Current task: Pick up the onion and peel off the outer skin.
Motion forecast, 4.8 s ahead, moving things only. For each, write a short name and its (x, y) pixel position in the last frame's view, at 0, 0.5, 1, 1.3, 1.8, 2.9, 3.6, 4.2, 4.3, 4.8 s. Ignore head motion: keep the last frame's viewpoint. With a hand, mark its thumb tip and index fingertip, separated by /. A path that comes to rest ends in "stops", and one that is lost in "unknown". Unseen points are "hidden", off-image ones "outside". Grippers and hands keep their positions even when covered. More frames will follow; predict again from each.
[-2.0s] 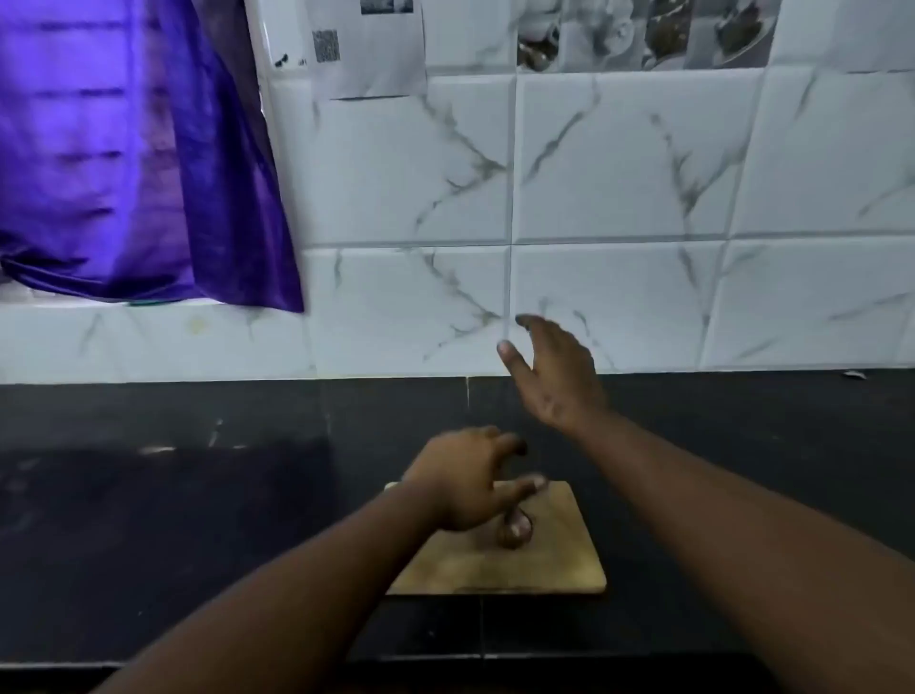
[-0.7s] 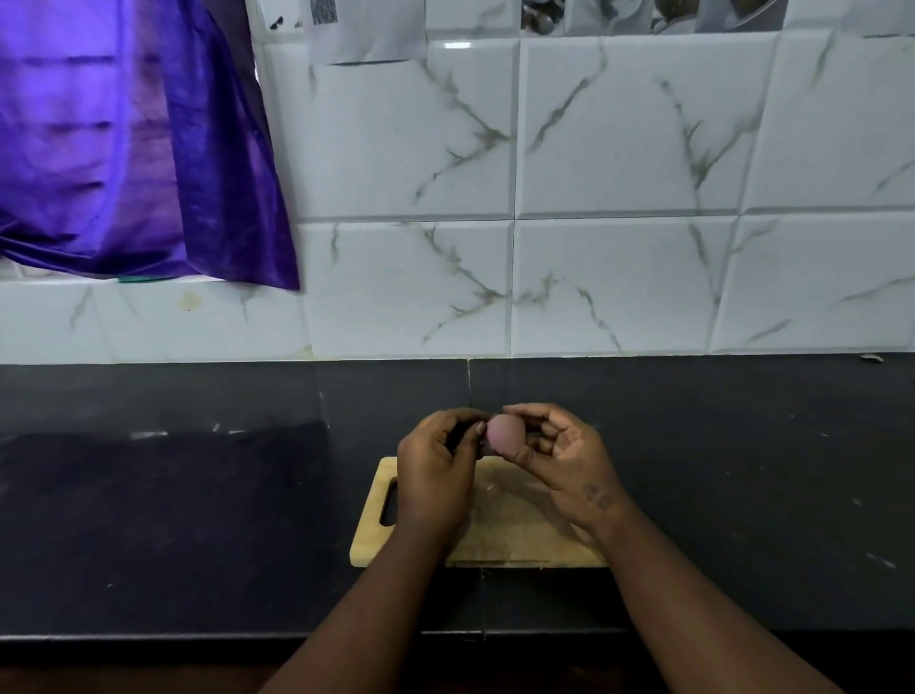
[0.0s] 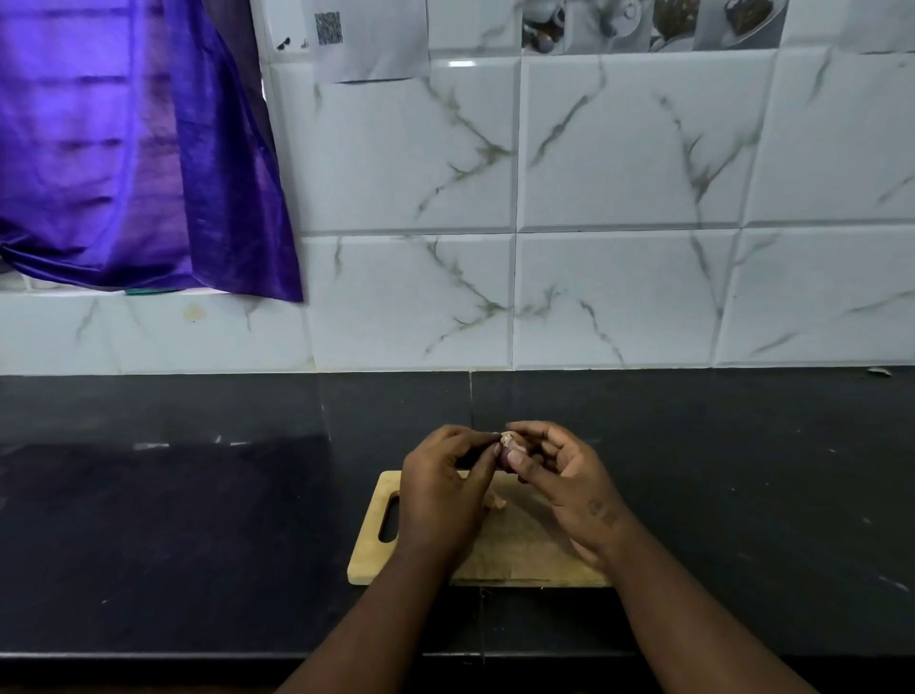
left hand: (495, 448)/(499, 435) (495, 451)/(497, 441) (480, 455)/(481, 459) (483, 444)/(491, 465) (483, 446)/(492, 466) (497, 473)/(501, 475) (490, 450)/(491, 459) (491, 444)/(494, 456) (490, 444)/(494, 457) (499, 443)/(508, 454)

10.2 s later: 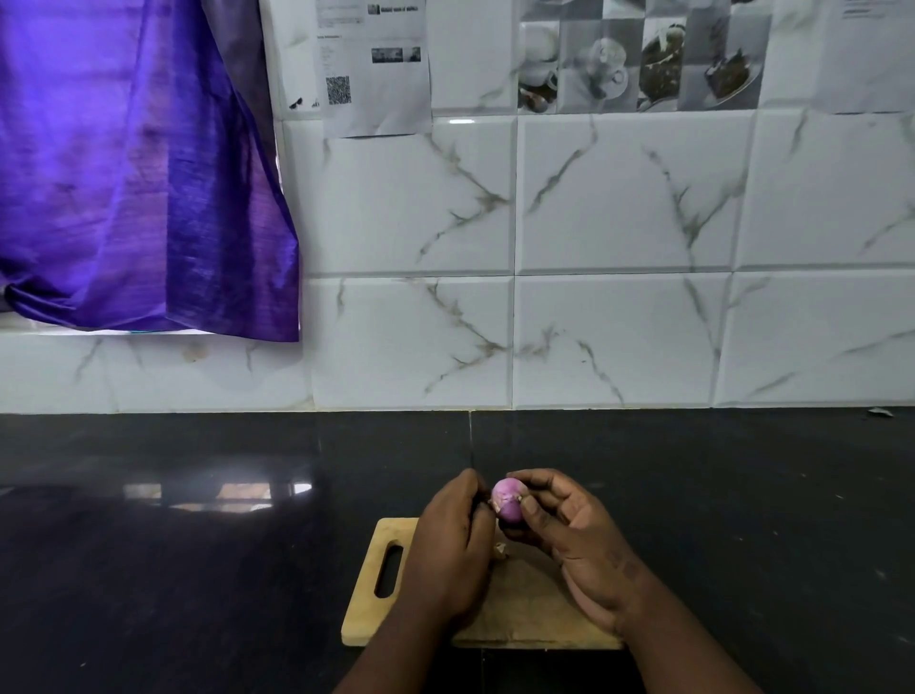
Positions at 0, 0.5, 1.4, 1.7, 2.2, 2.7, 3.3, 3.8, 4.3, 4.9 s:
small red onion: (510, 499) (513, 496) (513, 496) (509, 497) (509, 496) (511, 497) (516, 493) (517, 496) (516, 501) (496, 516)
left hand: (486, 499)/(492, 519) (490, 491)/(492, 517) (492, 493)/(490, 510) (486, 496)/(487, 512) (489, 490)/(492, 518) (486, 485)/(490, 518) (490, 489)/(496, 519) (491, 499)/(498, 509) (495, 500)/(506, 492) (466, 492)/(476, 492)
right hand: (522, 500)/(509, 481) (522, 498)/(514, 479) (518, 502)/(515, 481) (518, 504)/(513, 480) (522, 502)/(509, 473) (521, 503)/(508, 474) (525, 497)/(515, 475) (523, 498)/(514, 478) (509, 518)/(508, 488) (492, 536)/(496, 500)

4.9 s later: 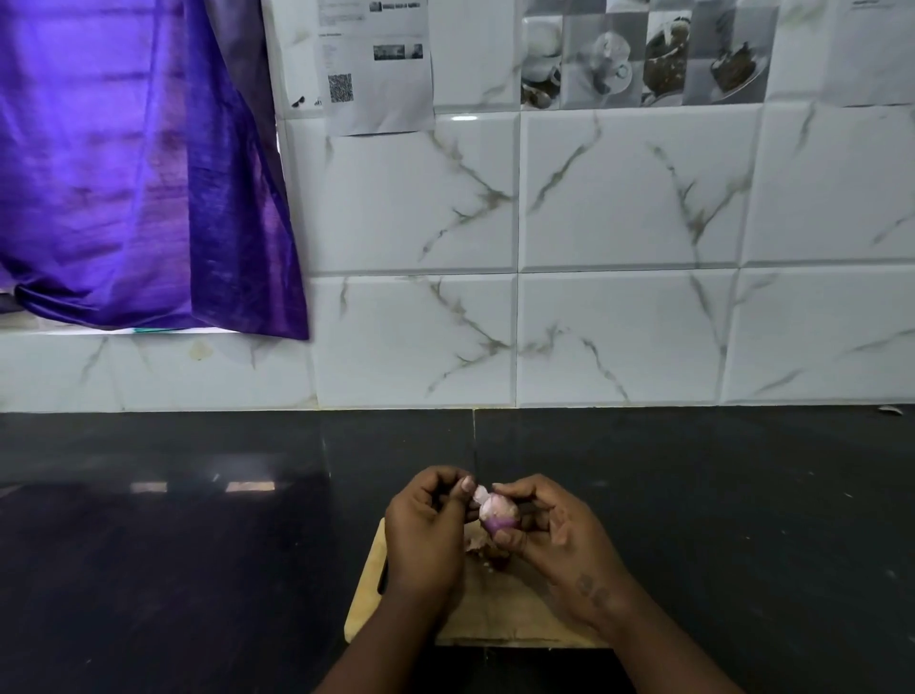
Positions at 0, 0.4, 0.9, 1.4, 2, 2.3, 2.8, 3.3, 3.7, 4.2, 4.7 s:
small red onion: (499, 514) (511, 498) stops
left hand: (469, 490)/(479, 490) (480, 483)/(488, 481) (479, 489)/(490, 486) (476, 509)/(479, 498) (492, 502)/(508, 498) (494, 498)/(508, 494) (502, 497)/(511, 496) (486, 497)/(503, 493) (492, 494)/(506, 477) (502, 500)/(505, 486) (507, 493)/(513, 482)
right hand: (495, 534)/(499, 498) (512, 515)/(506, 478) (517, 510)/(509, 474) (520, 512)/(509, 474) (515, 518)/(516, 482) (515, 518)/(518, 481) (511, 522)/(514, 485) (518, 512)/(517, 482) (522, 510)/(515, 480) (525, 508)/(512, 478) (528, 503)/(513, 475)

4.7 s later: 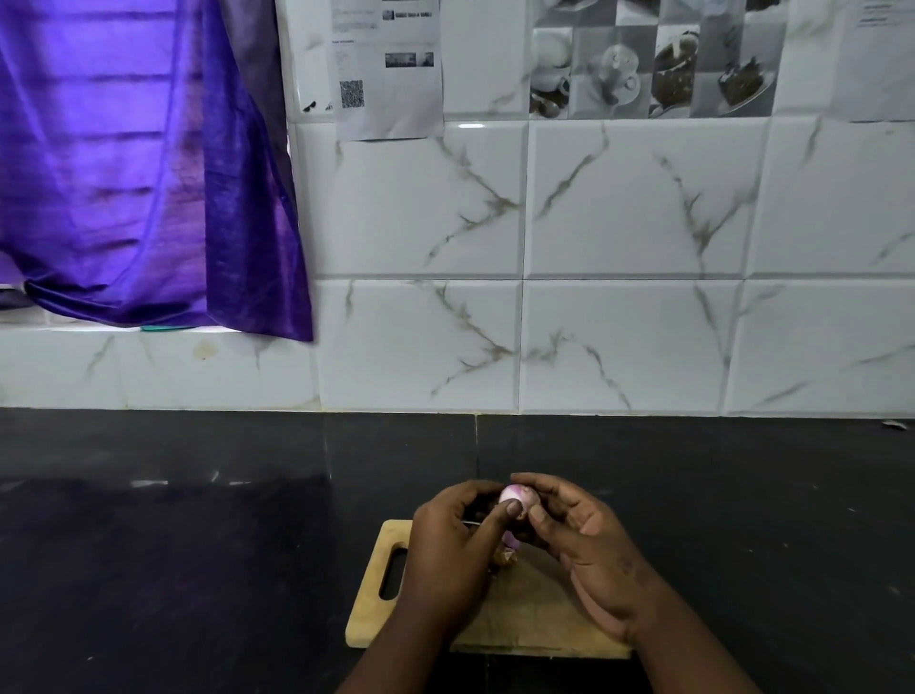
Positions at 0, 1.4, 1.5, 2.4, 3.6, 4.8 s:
left hand: (511, 500)/(517, 489) (501, 499)/(510, 506) (508, 500)/(514, 515) (504, 509)/(515, 519) (483, 499)/(490, 526) (516, 502)/(520, 497)
right hand: (532, 510)/(517, 482) (531, 509)/(526, 488) (531, 511)/(529, 486) (523, 526)/(529, 494) (536, 511)/(524, 485) (534, 513)/(522, 495)

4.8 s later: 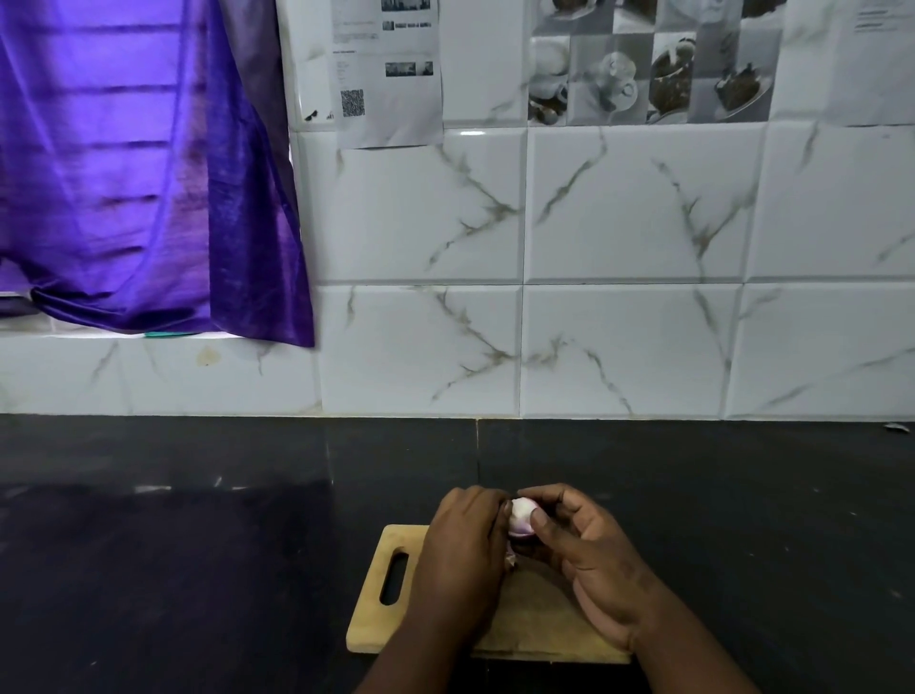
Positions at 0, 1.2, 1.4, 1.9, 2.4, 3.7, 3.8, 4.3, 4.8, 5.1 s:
left hand: (516, 507)/(520, 502) (507, 505)/(509, 516) (511, 508)/(513, 510) (519, 517)/(522, 493) (506, 503)/(525, 509) (504, 526)/(498, 524) (498, 536)/(490, 523) (521, 511)/(518, 522) (519, 537)/(516, 531) (500, 505)/(503, 517)
right hand: (533, 517)/(522, 500) (523, 519)/(524, 492) (519, 531)/(527, 499) (521, 524)/(531, 510) (534, 517)/(535, 505) (513, 531)/(515, 506) (520, 524)/(514, 503) (530, 515)/(528, 498) (519, 522)/(529, 505) (536, 513)/(527, 496)

